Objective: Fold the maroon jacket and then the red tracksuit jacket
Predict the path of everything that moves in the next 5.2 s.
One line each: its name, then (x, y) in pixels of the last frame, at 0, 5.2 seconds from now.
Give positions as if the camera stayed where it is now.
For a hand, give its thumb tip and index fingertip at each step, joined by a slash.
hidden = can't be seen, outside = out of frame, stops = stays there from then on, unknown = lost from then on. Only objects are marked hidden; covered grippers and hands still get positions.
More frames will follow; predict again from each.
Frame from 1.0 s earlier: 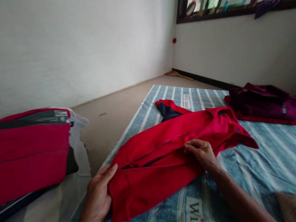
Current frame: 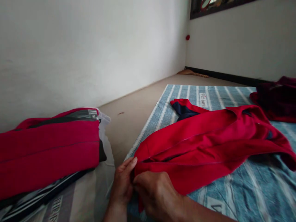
red tracksuit jacket with navy sleeves: (201, 148) (196, 138)
left hand: (139, 159)/(138, 160) (179, 107)/(175, 109)

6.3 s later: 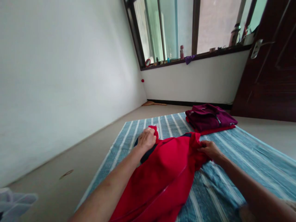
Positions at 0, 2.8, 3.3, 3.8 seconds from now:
red tracksuit jacket with navy sleeves: (164, 173) (133, 162) (153, 155) (157, 165)
left hand: (153, 136)/(153, 134) (101, 191)/(105, 188) (183, 195)/(183, 196) (121, 212)/outside
right hand: (198, 150)/(197, 149) (174, 151)/(173, 149) (178, 100)/(179, 101) (181, 204)/(175, 196)

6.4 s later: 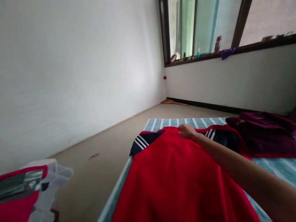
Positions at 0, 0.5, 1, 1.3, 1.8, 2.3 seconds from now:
red tracksuit jacket with navy sleeves: (178, 179) (174, 172) (180, 180) (170, 180) (182, 178) (175, 180)
right hand: (179, 132)/(178, 131) (173, 132)/(173, 134) (174, 168)/(173, 169) (174, 169)/(172, 171) (191, 140)/(192, 136) (179, 140)/(175, 132)

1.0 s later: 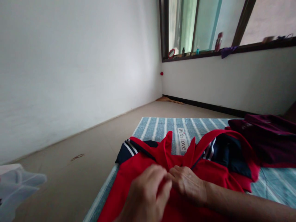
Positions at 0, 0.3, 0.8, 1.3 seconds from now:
red tracksuit jacket with navy sleeves: (178, 200) (165, 198) (180, 194) (172, 202)
left hand: (171, 163)/(172, 157) (170, 143)/(168, 140) (166, 139)/(166, 140) (166, 134)/(166, 137)
right hand: (171, 182)/(169, 184) (171, 185)/(169, 186) (190, 144)/(192, 140) (178, 147)/(173, 136)

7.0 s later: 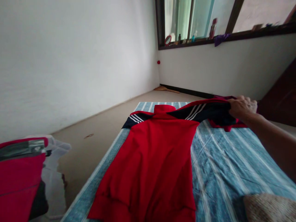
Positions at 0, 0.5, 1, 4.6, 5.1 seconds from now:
red tracksuit jacket with navy sleeves: (155, 157) (153, 157) (159, 164) (154, 157) (158, 153)
right hand: (230, 107)/(230, 104) (187, 180)/(190, 190) (200, 196)/(202, 204) (191, 160)/(191, 163) (205, 161)/(208, 169)

